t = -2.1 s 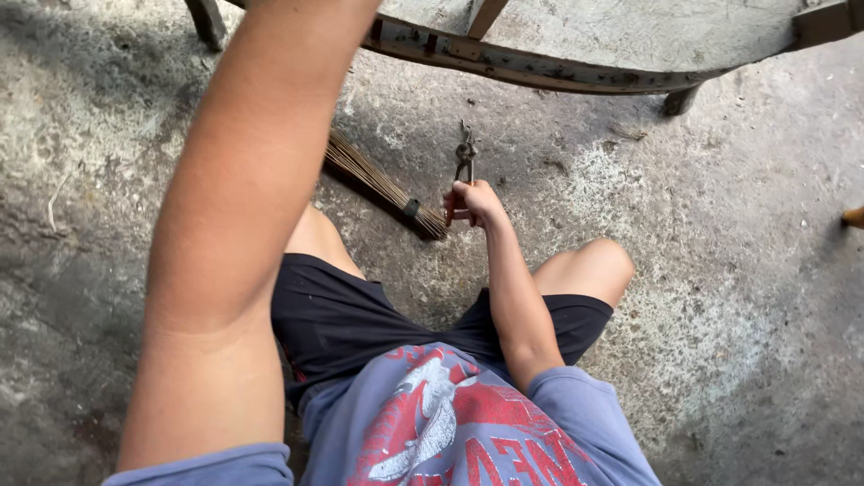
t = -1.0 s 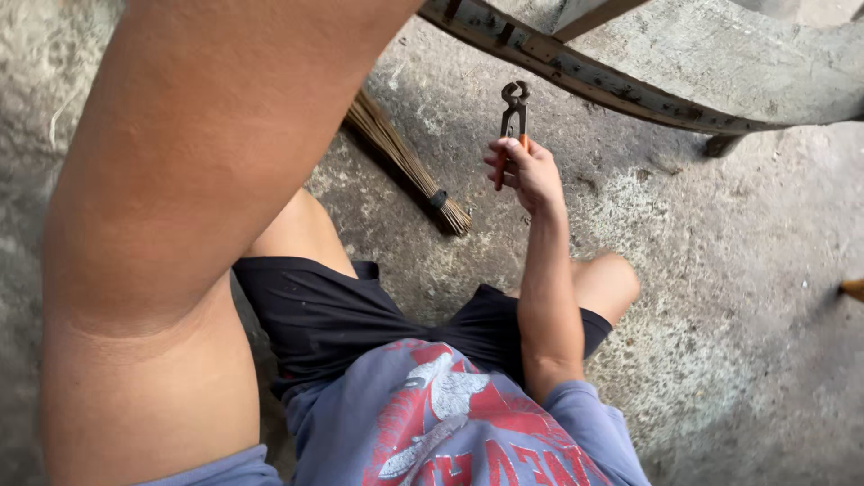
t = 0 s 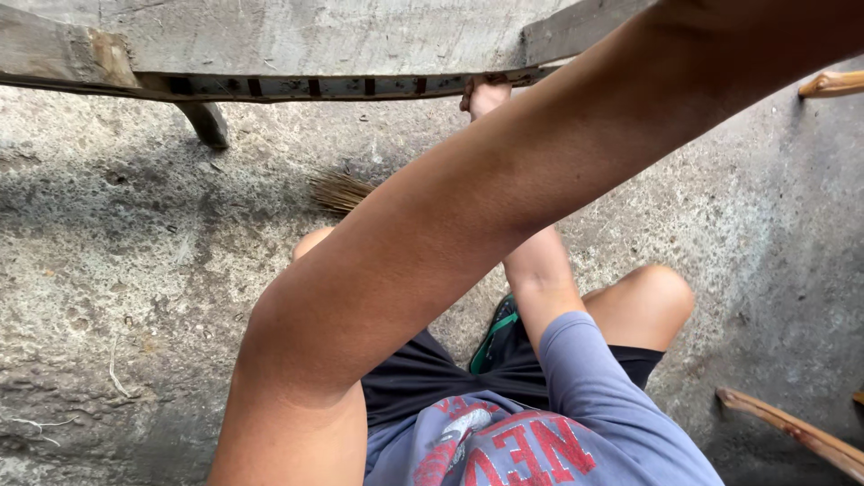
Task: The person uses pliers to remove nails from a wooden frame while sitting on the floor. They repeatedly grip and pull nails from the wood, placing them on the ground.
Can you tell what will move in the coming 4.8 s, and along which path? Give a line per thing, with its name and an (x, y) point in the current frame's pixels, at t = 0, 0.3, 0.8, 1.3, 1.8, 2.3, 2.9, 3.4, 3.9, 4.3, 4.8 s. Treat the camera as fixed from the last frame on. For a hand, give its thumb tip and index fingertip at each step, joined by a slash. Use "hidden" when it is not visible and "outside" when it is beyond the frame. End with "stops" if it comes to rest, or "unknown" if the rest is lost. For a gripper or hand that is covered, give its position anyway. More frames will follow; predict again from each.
orange-handled pincer pliers: hidden hidden (532, 227) (532, 227) (511, 207) (587, 204) (586, 167) (572, 160) (535, 146) (547, 153) (538, 156)
short stick broom: (351, 196) (351, 196) (351, 196) (351, 196) (351, 196) (334, 224) (327, 234) stops
small dark nailed strip: hidden hidden hidden (511, 103) (511, 103) (511, 103) (483, 92) (486, 104) (468, 118) stops
left hand: (792, 42)/(804, 12) (784, 48)/(802, 19) (751, 60)/(779, 33) (689, 96)/(718, 70) (454, 221)/(452, 202) (405, 213)/(396, 208) (477, 101)/(476, 107) (488, 108)/(484, 114) (686, 198)/(677, 192) (495, 97)/(502, 69) (455, 70)/(453, 73)
right hand: (468, 116)/(474, 112) (465, 113)/(472, 107) (466, 130)/(468, 120) (505, 151)/(520, 135) (466, 201)/(479, 193) (524, 174)/(518, 187) (501, 139)/(501, 150) (484, 130)/(488, 156) (465, 139)/(466, 138) (468, 150)/(479, 139) (471, 158)/(475, 165)

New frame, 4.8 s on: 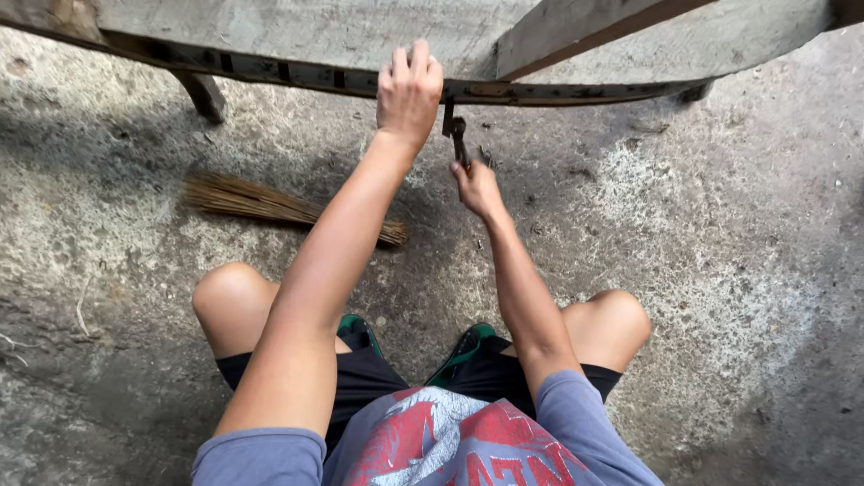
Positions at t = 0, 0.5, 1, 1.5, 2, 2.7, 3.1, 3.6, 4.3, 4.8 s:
orange-handled pincer pliers: (462, 151) (463, 142) (464, 128) (457, 144) (466, 193) (431, 146) (445, 137) (469, 119) (463, 166) (451, 134)
right hand: (454, 163)/(460, 172) (460, 144)/(472, 159) (460, 140)/(463, 148) (452, 157)/(455, 164) (465, 187)/(465, 191) (433, 156)/(432, 175) (434, 149)/(436, 161) (455, 136)/(461, 144) (463, 176)/(460, 187) (475, 154)/(480, 152)

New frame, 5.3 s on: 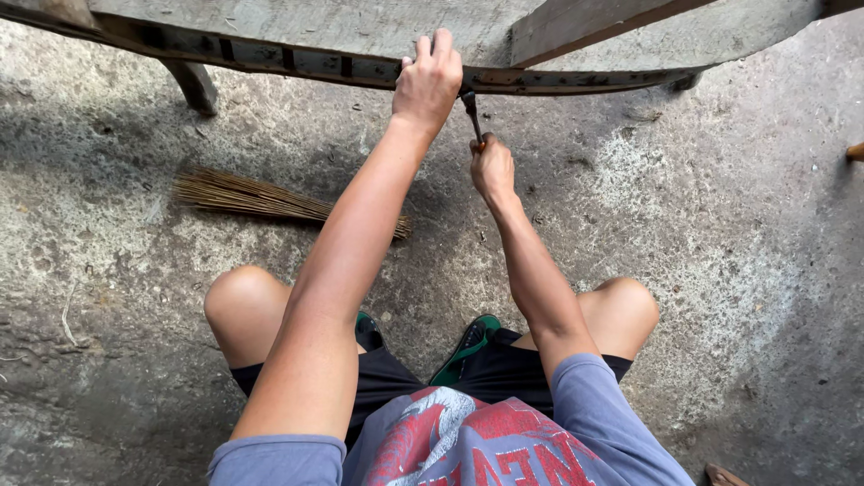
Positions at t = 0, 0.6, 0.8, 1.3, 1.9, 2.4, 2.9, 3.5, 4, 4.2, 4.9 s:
orange-handled pincer pliers: (477, 127) (455, 137) (452, 133) (453, 135) (464, 117) (433, 170) (480, 191) (548, 177) (519, 183) (501, 199) (426, 110)
small dark nailed strip: hidden hidden hidden hidden hidden (428, 146) (479, 149) stops
left hand: (444, 64)/(442, 64) (444, 58)/(440, 62) (442, 59)/(440, 60) (444, 58)/(440, 60) (442, 64)/(441, 61) (439, 59)/(437, 58) (432, 62)/(432, 57) (435, 60)/(444, 37) (470, 154)/(469, 110) (400, 173)/(379, 142) (425, 124)/(437, 129)
right hand: (476, 144)/(482, 146) (447, 150)/(454, 156) (442, 144)/(447, 156) (443, 137)/(440, 154) (458, 119)/(463, 127) (429, 178)/(436, 188) (479, 194)/(463, 204) (544, 183)/(531, 190) (518, 186)/(501, 196) (502, 188)/(475, 203) (436, 99)/(424, 114)

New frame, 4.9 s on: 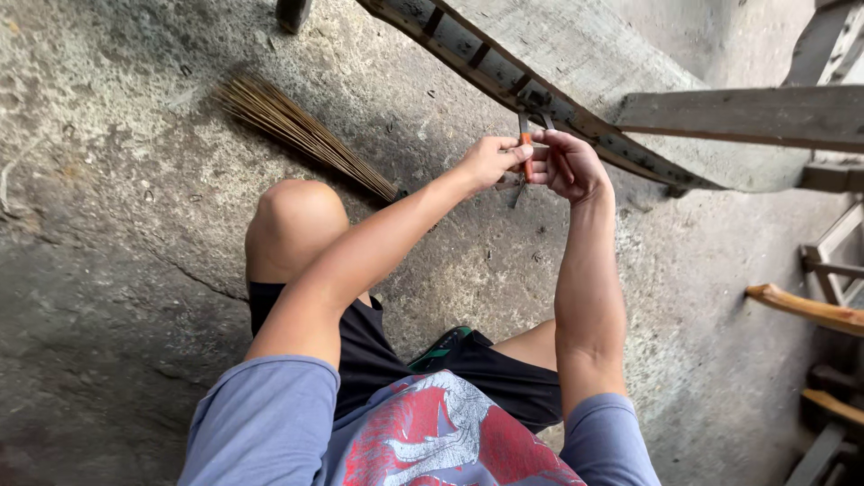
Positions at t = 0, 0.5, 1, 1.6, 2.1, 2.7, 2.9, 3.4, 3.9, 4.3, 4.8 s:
orange-handled pincer pliers: (536, 138) (539, 139) (549, 125) (496, 177) (506, 177) (512, 139) (511, 138) (492, 111) (467, 163) (497, 212) (503, 171)
small reddish-brown nailed strip: (520, 84) (520, 84) (520, 84) (520, 84) (505, 113) (510, 113) (512, 114) (506, 97) (486, 139) (555, 181) (555, 181)
left hand: (532, 149)/(531, 158) (533, 151)/(530, 145) (510, 119)/(503, 94) (498, 112)/(493, 99) (515, 121)/(499, 127) (511, 126)/(504, 131) (511, 125)/(504, 133) (500, 159)/(491, 149) (472, 161)/(460, 142) (475, 157)/(463, 137) (483, 150)/(471, 119)
right hand: (551, 133)/(535, 140) (555, 128)/(540, 139) (535, 124)/(540, 132) (494, 182)/(490, 188) (499, 178)/(491, 185) (500, 148)/(501, 162) (500, 142)/(496, 160) (483, 125)/(493, 122) (457, 173)/(451, 185) (499, 206)/(483, 213) (507, 184)/(517, 189)

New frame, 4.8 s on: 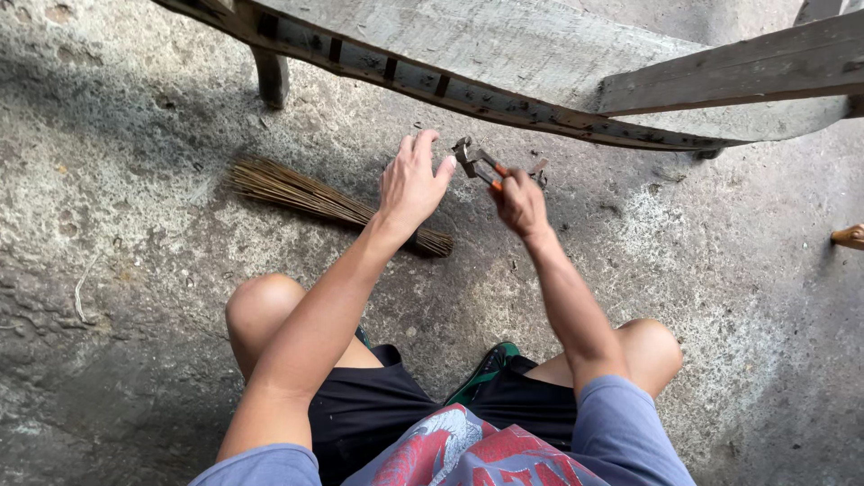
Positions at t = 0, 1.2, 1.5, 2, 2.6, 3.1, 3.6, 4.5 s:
orange-handled pincer pliers: (487, 166) (475, 170) (476, 201) (485, 210) (499, 219) (492, 216) (498, 216) (471, 214)
small dark nailed strip: (441, 85) (441, 85) (441, 85) (450, 114) (441, 104) (444, 103) (432, 97) (408, 85)
left hand: (449, 159)/(430, 133) (447, 164)/(433, 140) (440, 150)/(435, 125) (451, 127)/(440, 101) (440, 126)/(431, 98) (447, 128)/(433, 99) (413, 125)/(404, 111) (402, 71)/(409, 82)
right hand: (494, 178)/(506, 180) (479, 180)/(466, 189) (476, 205)/(463, 215) (485, 214)/(470, 223) (500, 223)/(485, 229) (491, 224)/(477, 233) (496, 219)/(481, 228) (470, 220)/(458, 227)

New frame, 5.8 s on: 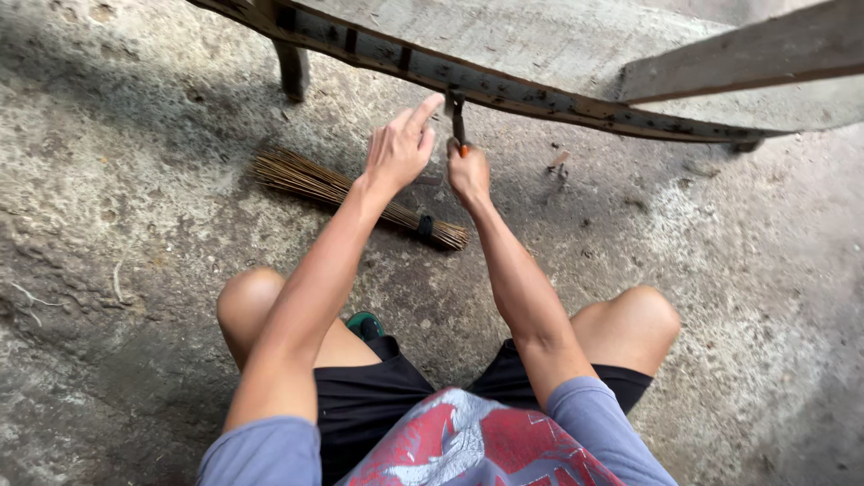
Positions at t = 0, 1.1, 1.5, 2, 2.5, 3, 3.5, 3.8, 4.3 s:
left hand: (426, 127)/(436, 94) (422, 143)/(411, 93) (425, 144)/(411, 95) (429, 151)/(414, 103) (432, 159)/(415, 112) (441, 148)/(422, 103) (445, 157)/(426, 111) (445, 158)/(428, 114) (437, 164)/(417, 116)
right hand: (451, 139)/(452, 162) (460, 151)/(458, 159) (453, 147)/(464, 156) (453, 140)/(455, 143) (454, 152)/(458, 149) (460, 152)/(460, 164) (457, 146)/(470, 160) (439, 146)/(453, 149) (455, 150)/(456, 158)

